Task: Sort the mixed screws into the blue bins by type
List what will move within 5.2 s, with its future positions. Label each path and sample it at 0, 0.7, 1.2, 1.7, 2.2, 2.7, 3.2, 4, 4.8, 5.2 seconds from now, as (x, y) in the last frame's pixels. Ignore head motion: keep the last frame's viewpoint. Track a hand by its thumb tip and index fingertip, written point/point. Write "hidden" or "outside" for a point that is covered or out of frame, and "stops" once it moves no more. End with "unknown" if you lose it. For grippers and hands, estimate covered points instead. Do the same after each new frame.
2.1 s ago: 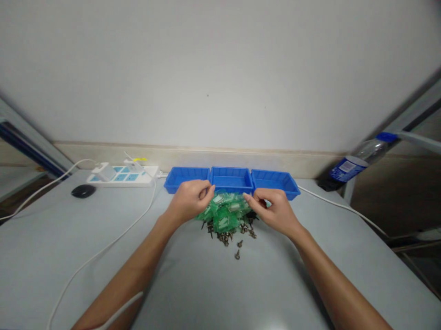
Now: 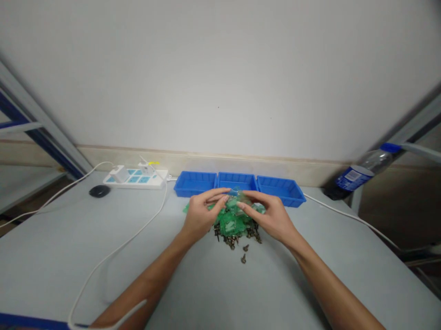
small clear green packet of screws and anchors: (234, 197) (197, 178) (191, 186) (191, 186) (191, 186) (191, 186) (191, 186) hidden hidden hidden
small clear green packet of screws and anchors: hidden (233, 206) (230, 198) (241, 199) (237, 200) (194, 185) (199, 188) (199, 188) (199, 188) hidden
small clear green packet of screws and anchors: hidden hidden hidden hidden hidden (244, 209) (242, 203) (212, 185) (206, 187) (206, 187)
left hand: (227, 197)/(230, 191) (206, 182)/(198, 173) (216, 194)/(219, 190) (238, 207)/(227, 196) (233, 203)/(230, 198) (203, 193)/(209, 185) (231, 205)/(232, 191) (205, 187)/(212, 184) (226, 203)/(231, 190) (236, 207)/(228, 199)
right hand: (239, 204)/(238, 197) (240, 201)/(234, 192) (237, 197)/(231, 194) (245, 203)/(247, 187) (244, 201)/(247, 187) (248, 215)/(239, 203) (250, 201)/(247, 195) (241, 206)/(238, 198) (242, 202)/(239, 198) (243, 203)/(246, 193)

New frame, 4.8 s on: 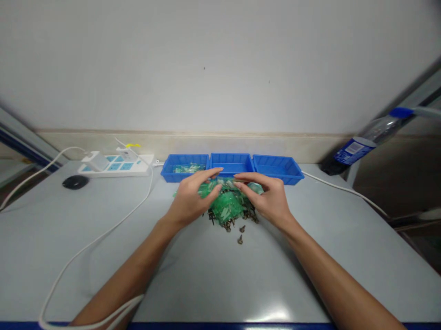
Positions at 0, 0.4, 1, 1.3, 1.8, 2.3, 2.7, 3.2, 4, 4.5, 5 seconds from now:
small clear green packet of screws and anchors: (228, 186) (229, 182) (198, 166) (196, 167) (191, 167) (191, 167) hidden hidden hidden hidden hidden
small clear green packet of screws and anchors: hidden hidden (242, 192) (243, 194) (240, 188) (235, 181) (221, 168) (210, 168) (194, 167) hidden hidden
small clear green packet of screws and anchors: hidden hidden (263, 191) (263, 191) (263, 191) (265, 193) (266, 194) (268, 196) (237, 176) (211, 163) (191, 167)
left hand: (219, 185)/(224, 171) (230, 188)/(221, 181) (195, 164)/(199, 159) (208, 175)/(210, 169) (222, 188)/(225, 180) (229, 186)/(227, 180) (213, 169)/(215, 165) (214, 175)/(216, 173) (233, 188)/(230, 175) (205, 169)/(206, 164) (211, 178)/(212, 177)
right hand: (236, 183)/(233, 179) (238, 184)/(241, 173) (247, 190)/(240, 174) (255, 193)/(241, 190) (253, 188)/(241, 182) (241, 183)/(235, 167) (243, 179)/(242, 161) (269, 203)/(257, 187) (240, 182)/(239, 170) (248, 189)/(242, 174) (251, 191)/(237, 187)

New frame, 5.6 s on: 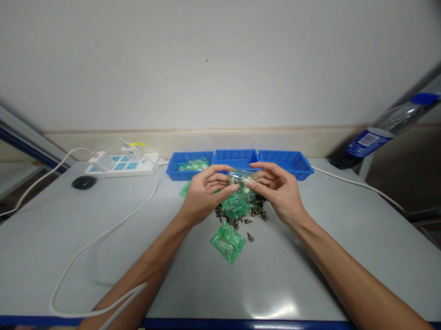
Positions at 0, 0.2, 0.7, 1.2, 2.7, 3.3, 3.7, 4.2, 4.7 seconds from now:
small clear green packet of screws and anchors: (240, 179) (222, 167) (201, 166) hidden hidden hidden hidden hidden hidden
green plastic packet of screws and anchors: (228, 242) (228, 242) (226, 240) (235, 203) (195, 168) (195, 166) (195, 166) hidden hidden
green plastic packet of screws and anchors: (236, 204) (236, 204) hidden hidden (233, 195) (240, 181) (241, 184) (203, 165) (198, 163)
left hand: (240, 188)/(233, 172) (218, 170)/(216, 162) (210, 172)/(209, 167) (216, 175)/(218, 171) (209, 174)/(206, 167) (238, 190)/(233, 178) (238, 192)/(232, 182) (203, 167)/(205, 164) (216, 175)/(218, 171)
right hand: (247, 184)/(251, 166) (245, 183)/(247, 166) (229, 266)/(214, 223) (228, 219)/(229, 211) (247, 196)/(231, 190) (245, 185)/(247, 176) (242, 189)/(245, 186) (241, 199)/(234, 187) (243, 197)/(233, 194)

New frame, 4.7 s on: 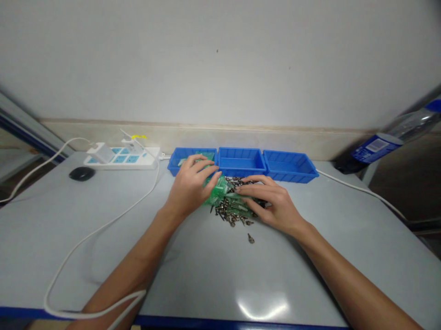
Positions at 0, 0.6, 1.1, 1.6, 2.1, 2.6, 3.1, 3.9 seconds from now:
small clear green packet of screws and anchors: (237, 199) (246, 185) (204, 156) (202, 158) (199, 159) (199, 159) (199, 159) hidden
small clear green packet of screws and anchors: hidden (241, 205) (241, 205) (239, 206) (240, 203) (240, 204) (247, 186) (201, 159)
left hand: (219, 173)/(221, 170) (246, 191)/(238, 179) (203, 162)/(210, 161) (201, 176)/(214, 164) (223, 184)/(236, 181) (229, 185)/(239, 182) (243, 192)/(237, 179) (194, 173)/(205, 165)
right hand: (246, 197)/(236, 194) (251, 185)/(255, 181) (246, 194)/(243, 184) (240, 216)/(233, 200) (240, 214)/(235, 194) (239, 207)/(234, 197) (248, 196)/(250, 176) (251, 190)/(245, 182)

